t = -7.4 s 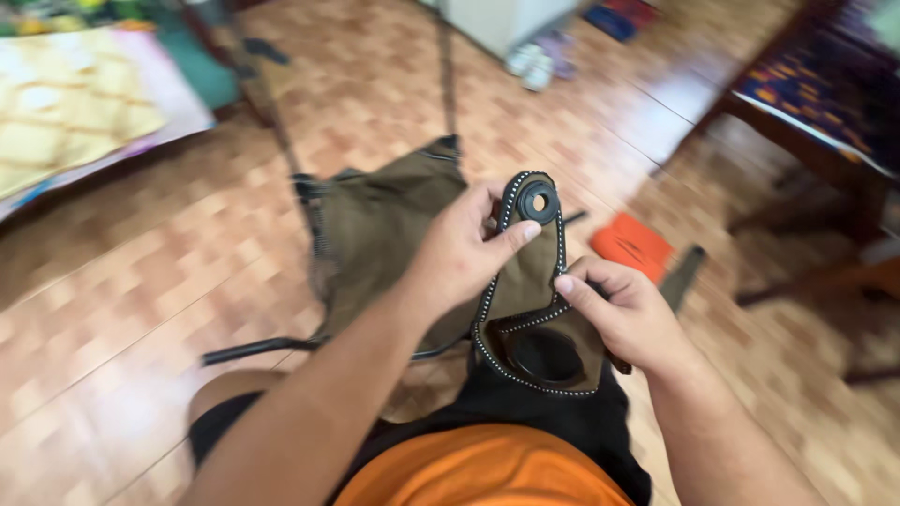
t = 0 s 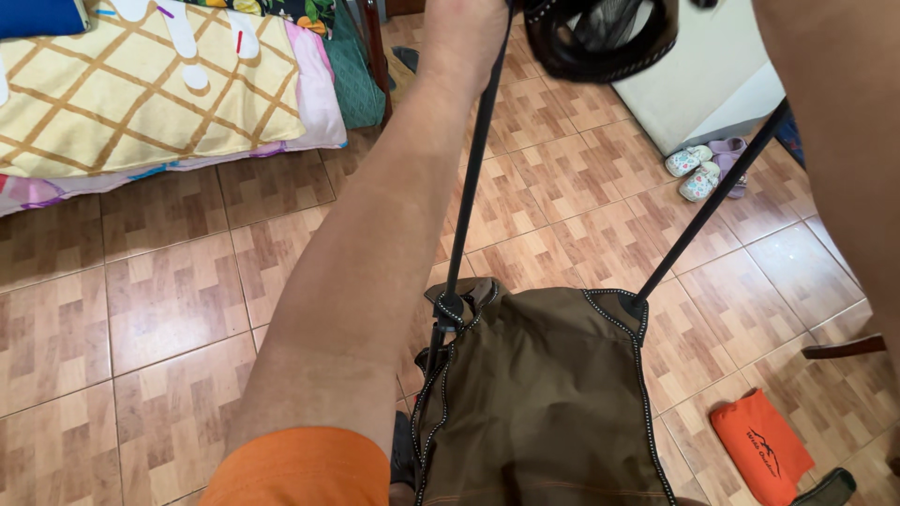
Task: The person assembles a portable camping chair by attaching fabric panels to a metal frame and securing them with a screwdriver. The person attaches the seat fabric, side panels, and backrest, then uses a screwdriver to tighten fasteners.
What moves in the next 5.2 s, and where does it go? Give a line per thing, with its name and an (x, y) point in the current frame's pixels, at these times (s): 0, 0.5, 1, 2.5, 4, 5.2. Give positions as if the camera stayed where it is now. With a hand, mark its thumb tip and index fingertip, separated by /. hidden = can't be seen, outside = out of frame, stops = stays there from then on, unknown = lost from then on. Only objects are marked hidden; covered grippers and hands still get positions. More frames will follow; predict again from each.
folding chair frame with olive seat: hidden (540, 397) (548, 398) (538, 384) (537, 383) (561, 388)
olive fabric armrest with cup holder: hidden (572, 28) (545, 12) (576, 50) (551, 17) (449, 316)

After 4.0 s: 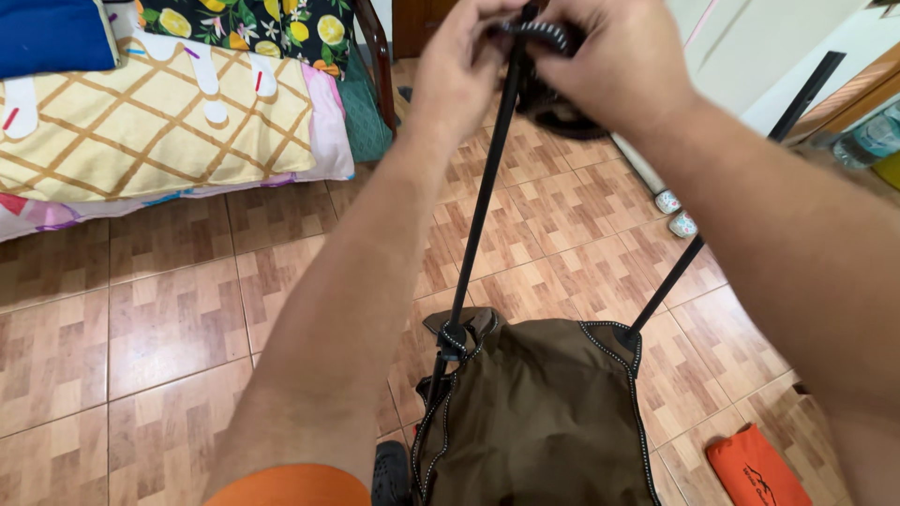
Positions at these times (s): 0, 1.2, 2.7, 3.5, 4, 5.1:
folding chair frame with olive seat: (537, 419) (554, 398) stops
olive fabric armrest with cup holder: (551, 77) (449, 347) outside outside (395, 503) (382, 499)
left hand: (505, 45)/(517, 13) (447, 299)/(431, 284) (358, 436)/(377, 412) outside outside outside
right hand: (539, 55)/(539, 30) (482, 392)/(475, 382) outside outside outside outside/(369, 499)

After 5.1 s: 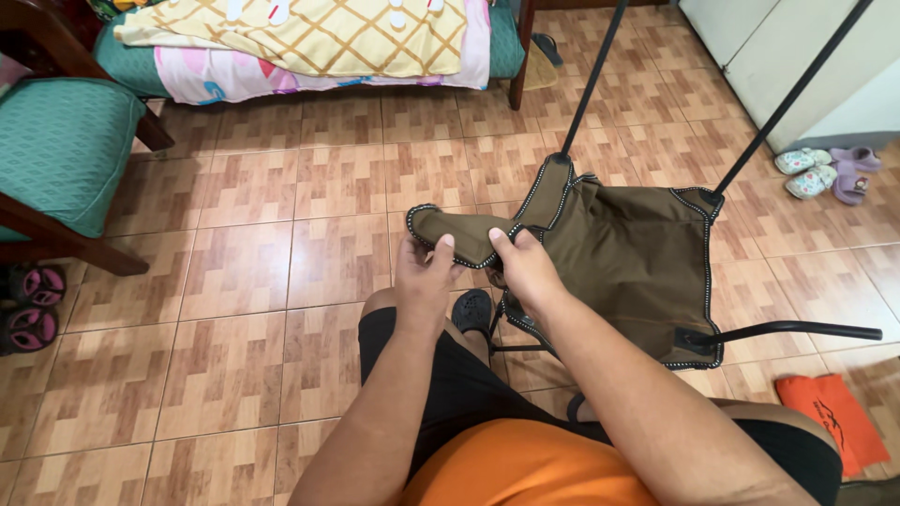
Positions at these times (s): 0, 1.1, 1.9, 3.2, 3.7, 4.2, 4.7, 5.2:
olive fabric armrest with cup holder: (492, 232) (519, 247) (494, 229) stops
plain olive fabric armrest: (869, 495) (869, 495) (869, 495) (869, 495) (881, 498) outside outside outside
left hand: (447, 238)/(437, 228) (497, 264)/(477, 249) (490, 279)/(488, 286) outside outside (897, 482)/(832, 497) outside outside
right hand: (493, 229)/(482, 232) (527, 255)/(516, 251) (651, 329)/(639, 324) outside outside outside outside outside

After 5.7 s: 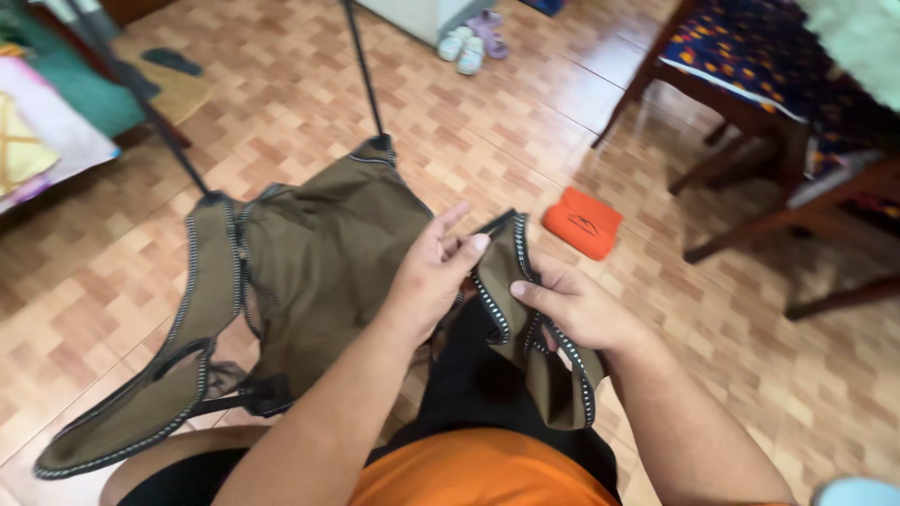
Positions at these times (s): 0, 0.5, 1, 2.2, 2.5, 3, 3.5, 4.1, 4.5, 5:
folding chair frame with olive seat: (330, 267) (368, 297) (386, 285) (377, 332) (380, 345) (359, 337) (344, 322) (353, 258) stops
plain olive fabric armrest: (532, 316) (526, 189) (508, 128) (593, 31) outside outside (573, 61) (477, 155) (456, 207) (452, 268)
left hand: (479, 242)/(454, 202) (378, 57)/(348, 53) (392, 10)/(401, 26) outside outside outside outside (386, 42)/(395, 25) (379, 130)/(385, 118) (378, 181)/(388, 172)
right hand: (522, 286)/(501, 266) (496, 129)/(477, 122) (476, 37)/(458, 16) outside outside outside outside (457, 67)/(422, 34) (451, 147)/(427, 136) (520, 213)/(494, 224)

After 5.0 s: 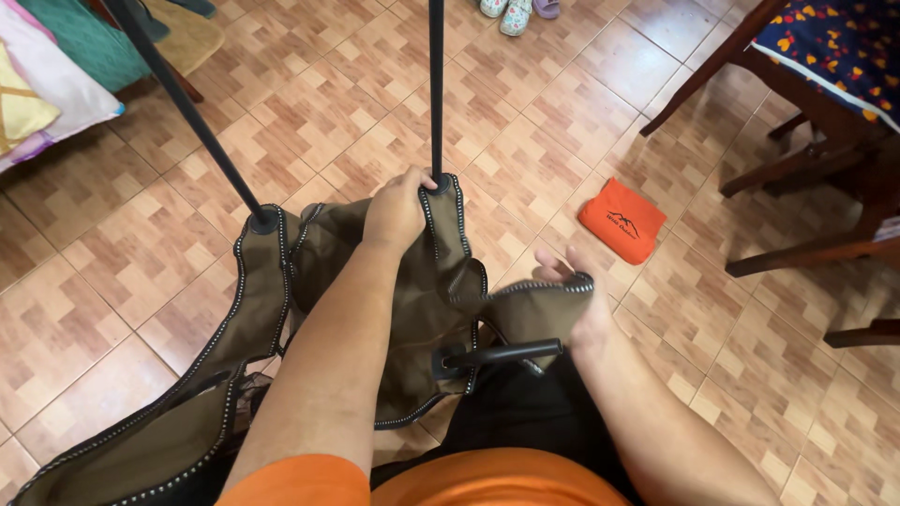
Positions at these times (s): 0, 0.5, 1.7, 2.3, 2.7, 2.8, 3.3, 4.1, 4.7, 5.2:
folding chair frame with olive seat: (401, 316) (401, 316) (394, 323) (386, 342) (369, 322) (371, 318) (356, 314) (366, 335) (383, 306) (385, 327)
olive fabric armrest with cup holder: (218, 365) (218, 365) (218, 365) (218, 365) (218, 365) (218, 365) (218, 365) (218, 365) (214, 338) (219, 360)
plain olive fabric armrest: (485, 288) (507, 308) (547, 187) (537, 258) (538, 245) (531, 245) (495, 264) (503, 263) (528, 237) (547, 253)
left hand: (415, 189)/(427, 179) (416, 199)/(446, 174) (484, 322)/(482, 324) (531, 307)/(533, 286) (523, 292)/(528, 278) (520, 289)/(522, 274) (453, 324)/(453, 280) (249, 403)/(270, 404) (270, 416)/(269, 424) (365, 282)/(342, 271)
right hand: (571, 244)/(540, 252) (595, 275)/(558, 285) (623, 233)/(603, 229) (613, 263)/(602, 274) (611, 244)/(598, 247) (601, 243)/(589, 242) (539, 262)/(528, 259) (471, 311)/(466, 319) (516, 306)/(508, 313) (406, 294)/(423, 277)

